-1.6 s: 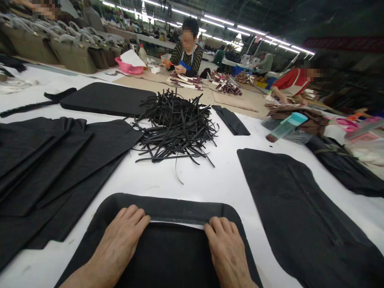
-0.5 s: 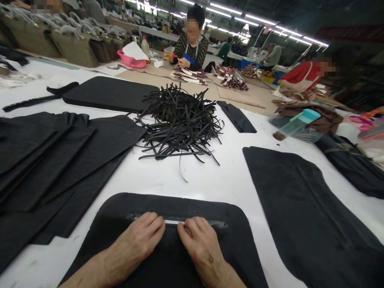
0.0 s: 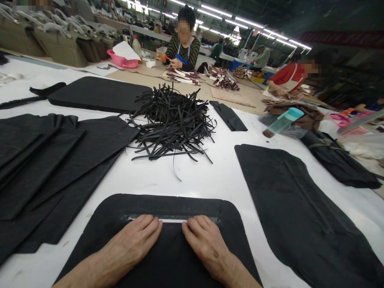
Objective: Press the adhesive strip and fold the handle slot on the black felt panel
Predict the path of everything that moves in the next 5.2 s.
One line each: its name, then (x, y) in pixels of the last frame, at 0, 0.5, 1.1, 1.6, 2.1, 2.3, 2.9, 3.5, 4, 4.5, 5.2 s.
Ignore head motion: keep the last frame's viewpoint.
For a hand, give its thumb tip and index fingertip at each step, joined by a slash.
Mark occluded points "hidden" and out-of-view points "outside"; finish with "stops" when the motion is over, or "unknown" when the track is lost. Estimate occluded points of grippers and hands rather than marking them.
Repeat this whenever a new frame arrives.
black felt panel with handle slot: (168, 250) (171, 246) (170, 245) (168, 248) (160, 250) (157, 252) (156, 249) (161, 250) (167, 250) (166, 251) (158, 248)
left hand: (144, 234)/(163, 226) (142, 234)/(169, 227) (141, 234)/(165, 228) (152, 238)/(166, 226) (131, 237)/(142, 234) (123, 237)/(137, 232) (114, 238)/(127, 228) (99, 235)/(122, 219) (119, 248)/(141, 230) (116, 244)/(142, 229) (119, 218)/(134, 218)
right hand: (189, 233)/(181, 227) (218, 234)/(210, 226) (225, 236)/(214, 223) (198, 237)/(187, 226) (175, 236)/(164, 225) (175, 236)/(163, 226) (142, 235)/(132, 226) (138, 234)/(128, 220) (178, 241)/(169, 226) (226, 241)/(211, 227) (150, 221)/(142, 223)

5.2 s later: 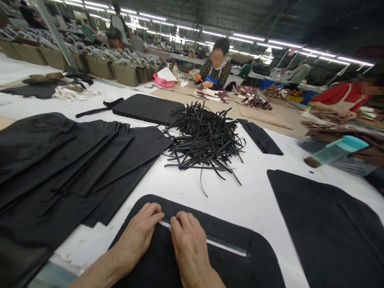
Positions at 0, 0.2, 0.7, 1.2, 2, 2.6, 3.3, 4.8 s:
left hand: (154, 218)/(165, 222) (156, 215)/(166, 222) (163, 215)/(166, 224) (165, 214)/(167, 219) (164, 211)/(165, 217) (163, 216)/(171, 215) (176, 238)/(194, 226) (177, 238)/(195, 229)
right hand: (178, 229)/(171, 229) (175, 229)/(168, 225) (174, 222)/(171, 225) (202, 230)/(196, 232) (206, 227)/(202, 233) (207, 226)/(203, 230) (208, 224)/(204, 228) (223, 240)/(221, 240)

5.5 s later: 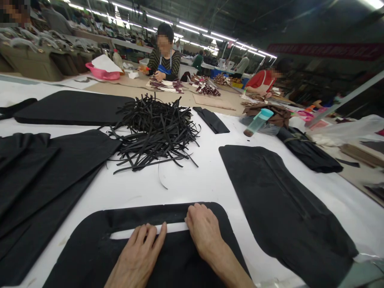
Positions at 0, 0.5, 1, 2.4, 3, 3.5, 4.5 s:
black felt panel with handle slot: (153, 259) (153, 257) (154, 256) (156, 255) (157, 259) (142, 264) (149, 263)
left hand: (147, 246)/(164, 224) (168, 237)/(180, 218) (170, 238)/(181, 221) (181, 235)/(197, 219) (158, 246)/(170, 230) (110, 275)/(129, 251) (108, 277)/(120, 253)
right hand: (191, 216)/(189, 220) (192, 215)/(189, 220) (200, 220)/(197, 220) (207, 220)/(205, 221) (211, 220)/(209, 224) (149, 232)/(147, 239) (141, 215)/(141, 218)

